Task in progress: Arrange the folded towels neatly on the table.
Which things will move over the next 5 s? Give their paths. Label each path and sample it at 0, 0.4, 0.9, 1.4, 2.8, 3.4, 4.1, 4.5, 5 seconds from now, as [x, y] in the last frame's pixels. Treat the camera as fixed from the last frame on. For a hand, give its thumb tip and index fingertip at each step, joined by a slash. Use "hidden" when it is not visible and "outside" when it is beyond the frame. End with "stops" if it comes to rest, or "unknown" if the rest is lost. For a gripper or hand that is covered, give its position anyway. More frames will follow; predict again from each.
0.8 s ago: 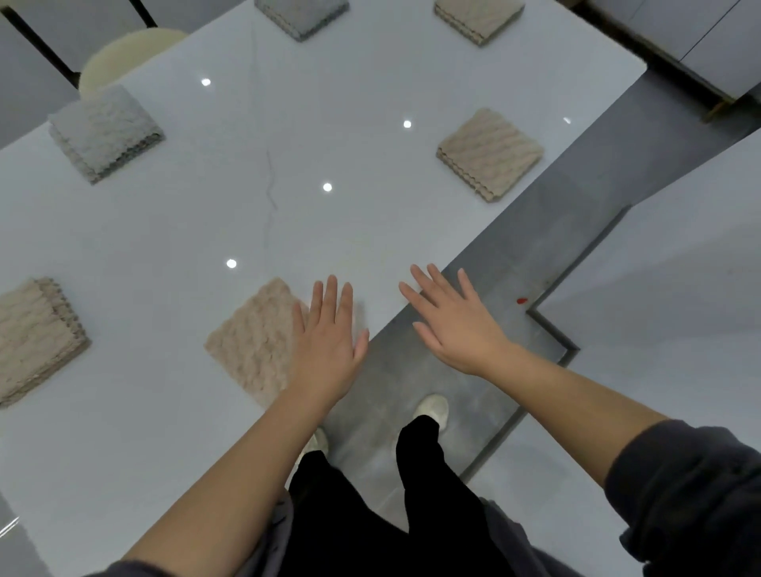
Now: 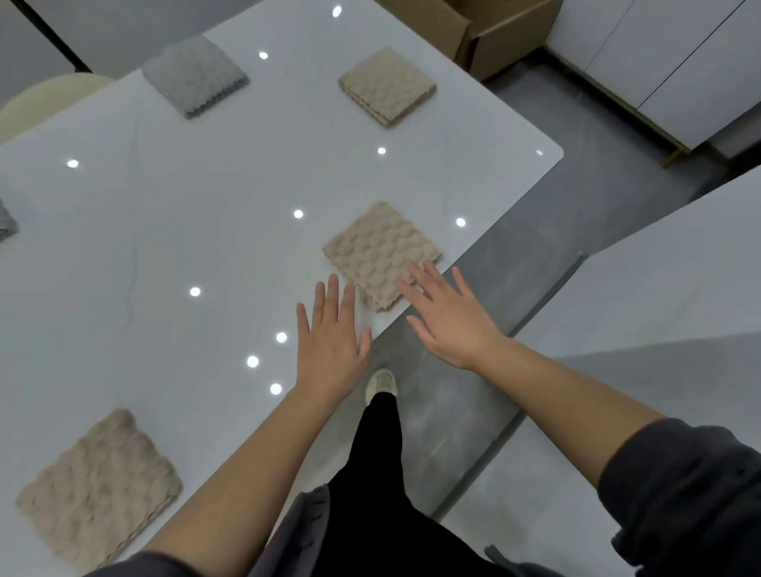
left hand: [362, 327]/[344, 286] [372, 267]/[347, 236] [363, 258]/[328, 239] [372, 254]/[352, 227] [377, 237]/[392, 207] [376, 228]/[380, 192] [375, 257]/[359, 232] [382, 229]/[367, 195] [422, 185]/[411, 157]
right hand: [410, 312]/[399, 272] [414, 248]/[404, 208] [407, 230]/[394, 195] [383, 244]/[371, 215] [386, 259]/[412, 234] [398, 255]/[422, 223] [385, 248]/[380, 221] [421, 214]/[409, 190] [470, 167]/[455, 144]

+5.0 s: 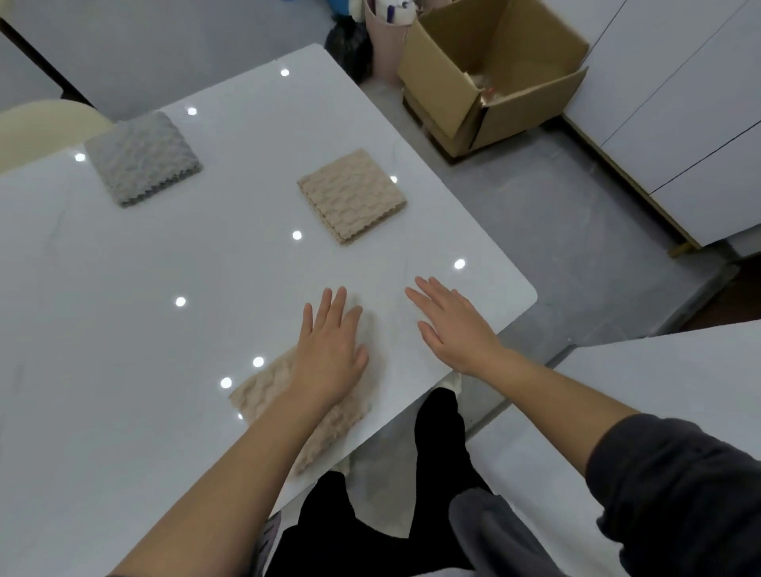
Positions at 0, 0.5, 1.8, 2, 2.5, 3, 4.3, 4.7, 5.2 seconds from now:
folded beige towel: [352, 195] [352, 195] [352, 195] [352, 195] [352, 195] [353, 196] [369, 188] [367, 190] [364, 202]
left hand: [361, 338]/[356, 299] [444, 275]/[424, 248] [430, 236]/[405, 218] [432, 227]/[400, 211] [406, 203]/[377, 215] [366, 200]/[336, 220] [355, 191]/[331, 172] [357, 188]/[335, 173] [375, 190]/[342, 197]
right hand: [422, 318]/[410, 286] [495, 249]/[470, 228] [443, 179]/[412, 175] [434, 169]/[404, 168] [389, 145]/[364, 150] [357, 184]/[322, 193] [385, 179]/[361, 155] [375, 182]/[354, 163] [369, 184]/[337, 190]

